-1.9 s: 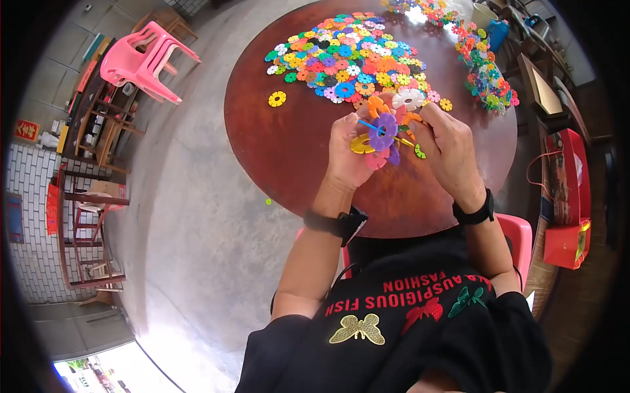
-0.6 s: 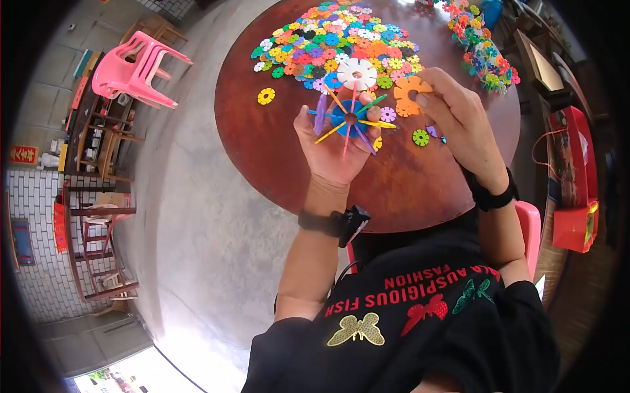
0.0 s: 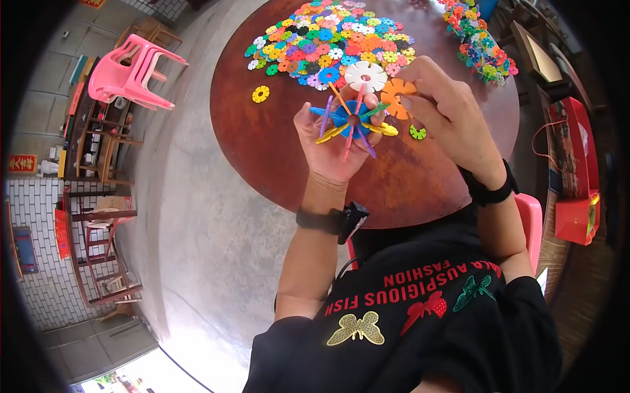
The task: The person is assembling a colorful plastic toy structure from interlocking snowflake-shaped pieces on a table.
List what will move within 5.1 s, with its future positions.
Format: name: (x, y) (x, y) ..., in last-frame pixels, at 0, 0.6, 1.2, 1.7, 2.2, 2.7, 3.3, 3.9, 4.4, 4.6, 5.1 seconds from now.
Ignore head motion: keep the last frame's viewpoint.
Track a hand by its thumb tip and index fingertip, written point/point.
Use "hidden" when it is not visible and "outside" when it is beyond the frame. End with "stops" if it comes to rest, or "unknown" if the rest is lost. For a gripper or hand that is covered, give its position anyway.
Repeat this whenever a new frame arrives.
multicolored snowflake toy assembly: (353, 120) (356, 115) (380, 116) (379, 110) (370, 109) (385, 114) (397, 125) (418, 158) (415, 156) (396, 151) (389, 162)
large orange snowflake piece: (398, 98) (394, 94) (400, 78) (385, 67) (389, 129) (387, 146) (400, 167) (451, 190) (445, 184) (432, 181) (410, 205)
large purple snowflake piece: (326, 116) (339, 112) (360, 120) (394, 112) (407, 113) (408, 101) (419, 109) (438, 124) hidden (473, 98) (423, 115)
left hand: (295, 102)/(360, 79) (301, 100)/(358, 77) (334, 89)/(382, 81) (357, 92)/(365, 80) (349, 99)/(371, 91) (353, 100)/(380, 87) (390, 125)/(399, 97) (409, 121)/(418, 119) (400, 121)/(410, 121) (383, 126)/(399, 121) (392, 131)/(405, 128)
right hand: (412, 96)/(411, 85) (407, 92)/(404, 82) (417, 77)/(409, 64) (399, 107)/(410, 104) (421, 117)/(416, 108) (416, 100)/(416, 83) (419, 102)/(423, 98) (436, 126)/(439, 116) (587, 116)/(588, 104) (485, 99)/(477, 86) (429, 114)/(424, 109)

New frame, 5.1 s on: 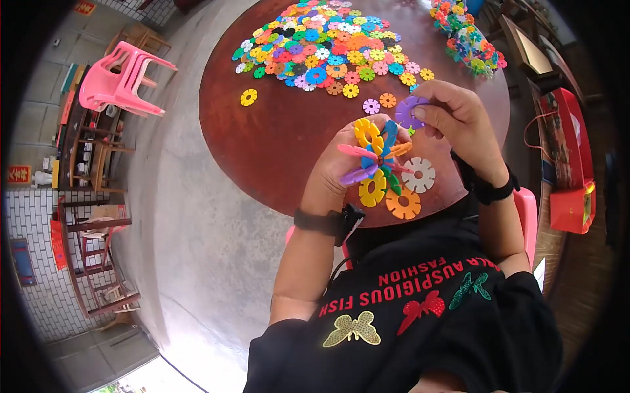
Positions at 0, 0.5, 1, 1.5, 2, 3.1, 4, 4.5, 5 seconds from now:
multicolored snowflake toy assembly: (380, 160) (375, 163) (374, 161) (371, 155) (366, 114) (251, 108) (258, 106) (281, 100) (314, 104)
large orange snowflake piece: (403, 202) (389, 206) (385, 204) (384, 197) (381, 152) (278, 80) (286, 78) (318, 83) (356, 107)
large purple snowflake piece: (412, 112) (411, 121) (407, 125) (396, 119) (387, 78) (215, 105) (220, 101) (247, 84) (291, 73)
large blue snowflake piece: (316, 76) (316, 76) (316, 76) (316, 76) (316, 76) (316, 76) (326, 72) (342, 105) (338, 48)
left hand: (382, 129)/(395, 125) (376, 121)/(397, 122) (376, 124)/(392, 124) (371, 124)/(388, 117) (317, 91)/(379, 85) (214, 125)/(236, 89) (219, 123)/(242, 85) (239, 108)/(266, 74) (269, 94)/(307, 71)
right hand: (419, 110)/(414, 106) (419, 120)/(415, 109) (415, 124)/(416, 116) (402, 118)/(400, 109) (391, 74)/(390, 67) (373, 67)/(368, 62) (334, 77)/(333, 65) (350, 100)/(345, 87) (351, 44)/(350, 34)

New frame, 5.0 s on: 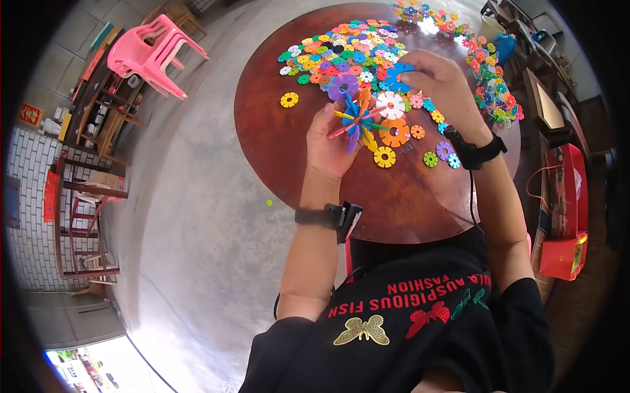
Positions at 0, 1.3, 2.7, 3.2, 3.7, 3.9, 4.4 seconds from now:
multicolored snowflake toy assembly: (357, 121) (367, 131) (302, 103) (317, 109) (338, 116) (350, 115) (379, 121)
large orange snowflake piece: (394, 132) (401, 152) (335, 86) (349, 91) (364, 87) (376, 87) (396, 87)
large purple snowflake piece: (344, 87) (361, 96) (271, 87) (282, 95) (298, 112) (313, 112) (345, 130)
large blue snowflake piece: (399, 78) (403, 90) (292, 73) (300, 76) (310, 87) (322, 85) (348, 98)
large red snowflake piece: hidden hidden (394, 115) (394, 120) (387, 113) (397, 112) (420, 109)
left hand: (321, 100)/(356, 90) (338, 103)/(376, 102) (253, 114)/(290, 83) (274, 107)/(306, 82) (317, 114)/(328, 84) (329, 121)/(332, 85) (374, 126)/(380, 94)
right hand: (404, 76)/(403, 67) (407, 91)/(408, 80) (401, 107)/(399, 100) (401, 117)/(405, 111) (394, 111)/(401, 109) (401, 110)/(409, 109) (423, 107)/(430, 103)

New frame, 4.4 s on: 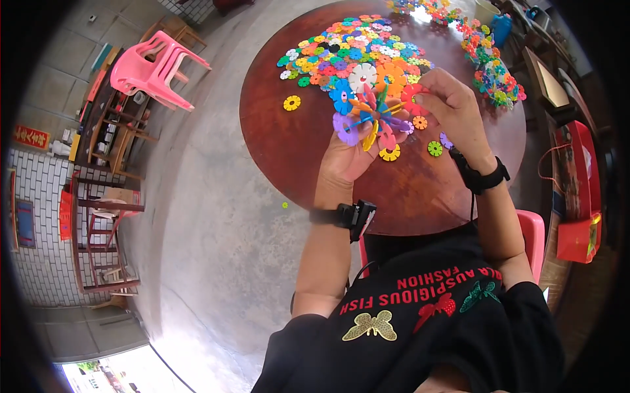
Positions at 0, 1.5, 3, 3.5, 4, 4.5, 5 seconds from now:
multicolored snowflake toy assembly: (377, 115) (386, 114) (346, 120) (371, 113) (399, 143) (409, 154) (398, 131)
large orange snowflake piece: (390, 80) (382, 73) (314, 103) (365, 105) (418, 112) (427, 117) (437, 123)
large purple snowflake piece: (345, 128) (367, 144) (362, 150) (377, 123) (368, 151) (387, 173) (368, 106)
large blue snowflake piece: (343, 96) (349, 116) (335, 148) (354, 108) (371, 123) (388, 144) (391, 91)
large red snowflake piece: (416, 99) (414, 82) (331, 83) (384, 106) (436, 135) (449, 143) (437, 153)
large yellow snowflake piece: (389, 151) (389, 151) (391, 153) (403, 98) (404, 76) (393, 112) (414, 88)
left hand: (371, 121)/(376, 88) (351, 112)/(373, 99) (303, 109)/(329, 92) (335, 100)/(367, 93) (365, 104)/(398, 116) (398, 131)/(410, 124) (359, 103)/(401, 104)
right hand: (419, 97)/(426, 91) (418, 70)/(413, 69) (397, 150)/(396, 138) (417, 99)/(413, 86) (418, 81)/(416, 76) (407, 123)/(409, 114) (418, 89)/(428, 88)

